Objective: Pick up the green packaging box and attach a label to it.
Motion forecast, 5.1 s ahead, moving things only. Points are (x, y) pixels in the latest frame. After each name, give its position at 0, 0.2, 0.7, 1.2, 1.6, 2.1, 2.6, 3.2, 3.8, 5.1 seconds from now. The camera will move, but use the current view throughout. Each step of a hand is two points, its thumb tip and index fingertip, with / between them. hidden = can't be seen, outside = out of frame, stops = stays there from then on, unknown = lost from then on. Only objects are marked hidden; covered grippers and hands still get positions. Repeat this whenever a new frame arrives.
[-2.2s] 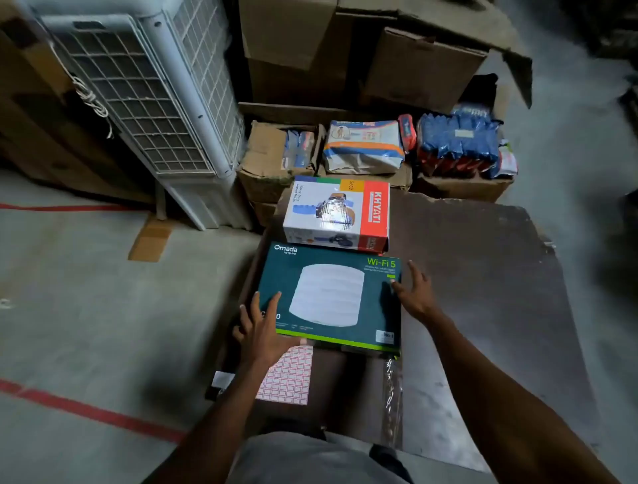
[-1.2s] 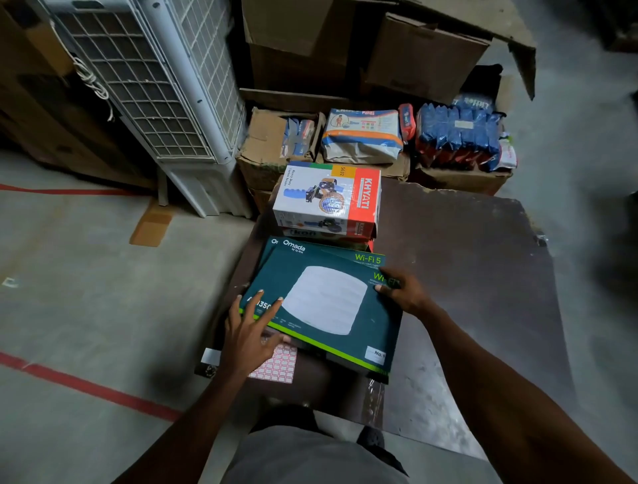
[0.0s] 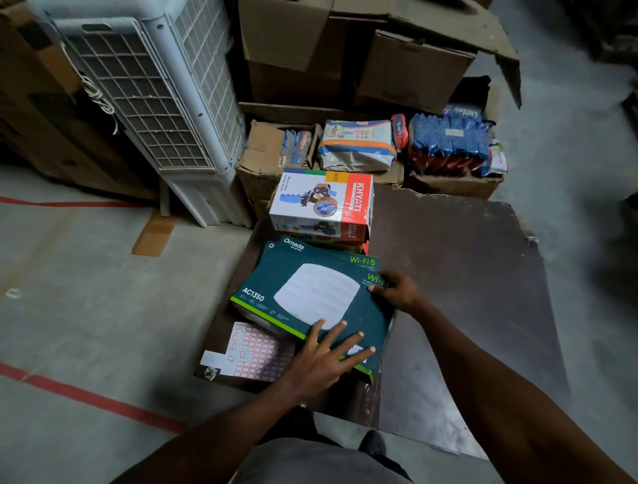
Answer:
green Omada Wi-Fi box: (314, 300) (314, 293) (338, 270) (347, 264) (340, 258) (332, 261) (318, 264) (323, 253) (325, 240) (320, 240)
left hand: (331, 370)/(366, 345) (332, 366)/(366, 334) (323, 300)/(333, 240) (307, 256)/(299, 199) (301, 252)/(297, 194) (310, 230)/(325, 205) (317, 230)/(321, 202) (318, 223)/(318, 198) (319, 222)/(319, 196) (318, 218)/(318, 194)
right hand: (367, 290)/(377, 278) (377, 280)/(377, 264) (408, 227)/(396, 227) (424, 232)/(417, 193) (367, 248)/(366, 200) (358, 242)/(353, 205) (350, 250)/(338, 212) (266, 333)/(269, 338) (236, 361)/(238, 355) (248, 322)/(245, 326)

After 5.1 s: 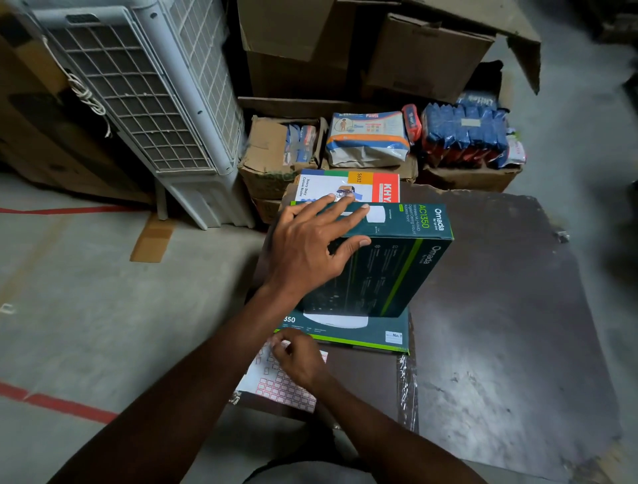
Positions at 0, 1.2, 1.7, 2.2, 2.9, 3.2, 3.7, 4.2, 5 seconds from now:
green Omada Wi-Fi box: (367, 257) (350, 267) (360, 268) (361, 271) (361, 273) (366, 276) (363, 269) (360, 257) (362, 280)
left hand: (364, 233)/(361, 204) (353, 240)/(358, 205) (360, 244)/(360, 206) (361, 247)/(360, 210) (360, 247)/(360, 210) (362, 252)/(345, 208) (345, 284)/(306, 258) (368, 252)/(368, 201) (385, 289)/(394, 245)
right hand: (276, 344)/(273, 348) (365, 243)/(372, 240) (382, 240)/(383, 227) (379, 253)/(375, 227) (374, 251)/(378, 212) (367, 261)/(367, 199) (382, 252)/(365, 208) (428, 265)/(449, 206) (407, 281)/(443, 228)

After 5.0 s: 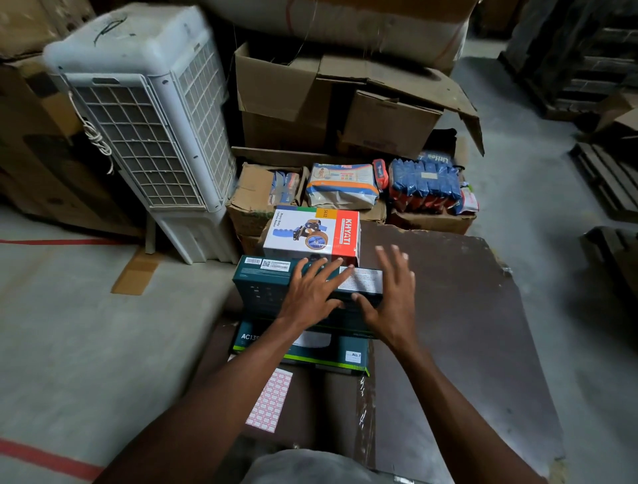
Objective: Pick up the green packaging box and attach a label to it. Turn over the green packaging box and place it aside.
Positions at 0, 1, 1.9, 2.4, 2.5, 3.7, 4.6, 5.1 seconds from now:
green Omada Wi-Fi box: (319, 295) (329, 297) (327, 291) (374, 310) (393, 320) (485, 391) (482, 375) (469, 372)
left hand: (339, 304)/(346, 265) (306, 300)/(306, 260) (323, 268)/(304, 206) (356, 292)/(340, 229) (362, 298)/(352, 247) (475, 370)/(472, 328) (237, 401)/(239, 398) (252, 406)/(244, 394)
right hand: (354, 294)/(381, 249) (350, 301)/(345, 264) (352, 291)/(373, 229) (411, 290)/(443, 234) (435, 300)/(470, 247) (501, 380)/(513, 337) (492, 375)/(508, 342) (488, 374)/(502, 342)

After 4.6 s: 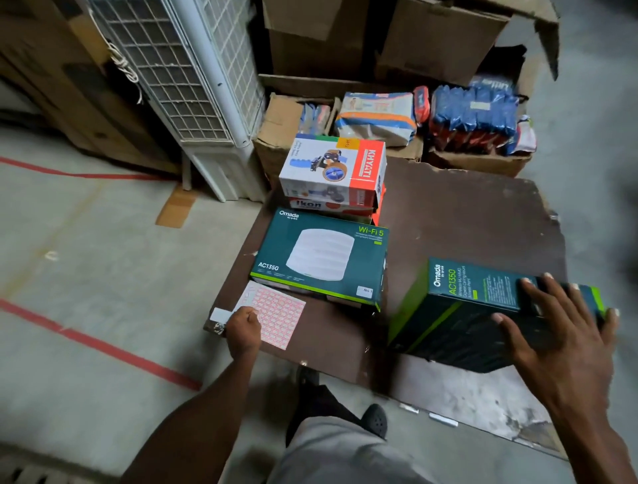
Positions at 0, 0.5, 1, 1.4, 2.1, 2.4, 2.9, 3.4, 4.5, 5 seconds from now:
green Omada Wi-Fi box: (490, 314) (478, 311) (485, 315) (487, 315) (492, 322) (494, 330) (505, 336) (504, 334) (502, 335) (500, 330)
sheet of red and white labels: (267, 314) (286, 322) (299, 329) (299, 329) (303, 333) stops
small red and white label: hidden hidden hidden hidden (341, 298) (504, 311) (520, 318) (515, 316) (520, 320) (514, 310)
left hand: (252, 320)/(255, 318) (266, 326)/(260, 315) (276, 332)/(277, 330) (272, 332)/(271, 334) (334, 298)/(336, 293) (493, 302)/(494, 300) (517, 312)/(511, 309) (506, 323)/(510, 308) (519, 320)/(516, 312) (506, 316)/(510, 300)
right hand: (501, 314)/(528, 284) (497, 314)/(523, 284) (500, 316)/(529, 286) (500, 318)/(530, 286) (503, 318)/(531, 285) (504, 320)/(531, 289) (511, 331)/(541, 290) (510, 328)/(542, 289) (513, 326)/(541, 291) (514, 319)/(527, 287)

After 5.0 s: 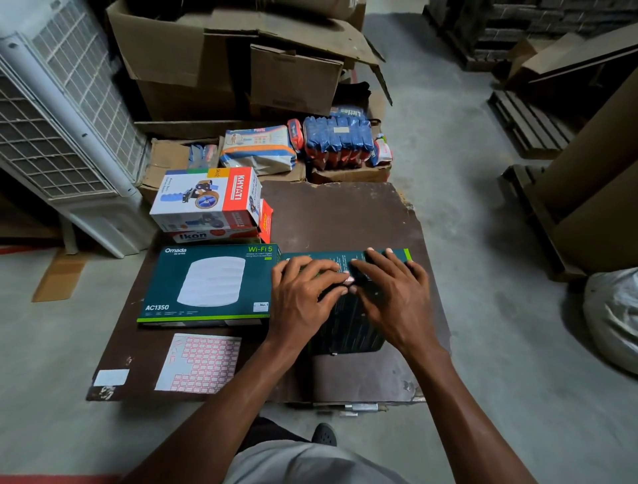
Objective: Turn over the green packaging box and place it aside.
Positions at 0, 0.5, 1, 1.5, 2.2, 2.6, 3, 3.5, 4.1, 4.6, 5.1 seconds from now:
green Omada Wi-Fi box: (345, 299) (345, 301) (344, 300) (342, 300) (349, 304) (348, 307) (356, 326) (362, 328) (364, 361) (363, 379) (355, 381)
left hand: (344, 286)/(344, 272) (343, 289)/(340, 274) (339, 285)/(338, 273) (330, 290)/(329, 262) (325, 331)/(288, 274) (324, 335)/(308, 281) (337, 351)/(340, 296) (338, 339)/(327, 300) (291, 330)/(295, 342) (317, 360)/(300, 343) (314, 369)/(295, 340)
right hand: (354, 287)/(358, 259) (352, 292)/(351, 276) (352, 291)/(354, 256) (332, 291)/(340, 240) (346, 299)/(344, 248) (401, 309)/(407, 266) (420, 346)/(422, 310) (443, 337)/(427, 320) (428, 340)/(421, 340) (399, 363)/(408, 345) (380, 365)/(400, 345)

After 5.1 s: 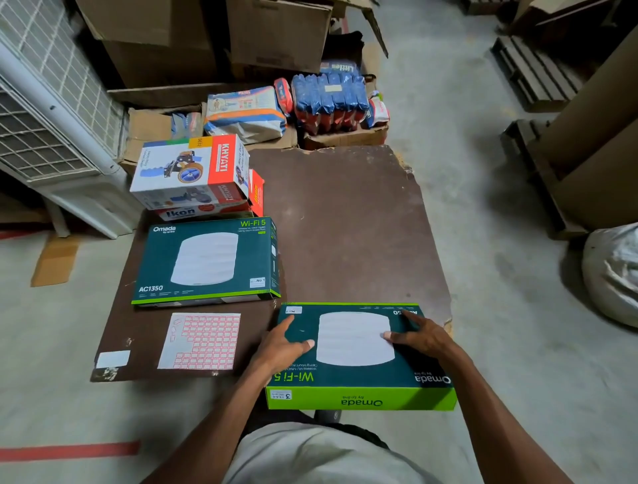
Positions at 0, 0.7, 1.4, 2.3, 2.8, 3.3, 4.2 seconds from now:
green Omada Wi-Fi box: (357, 351) (360, 330) (381, 256) (385, 239) stops
left hand: (314, 343)/(294, 314) (329, 335)/(304, 299) (352, 265)/(334, 235) (357, 247)/(340, 222) (358, 244)/(341, 219) (357, 245)/(340, 218) (342, 258)/(323, 241)
right hand: (381, 335)/(401, 313) (385, 323)/(404, 291) (405, 256)/(421, 227) (408, 235)/(421, 208) (408, 232)/(423, 205) (408, 231)/(422, 205) (368, 260)/(382, 238)

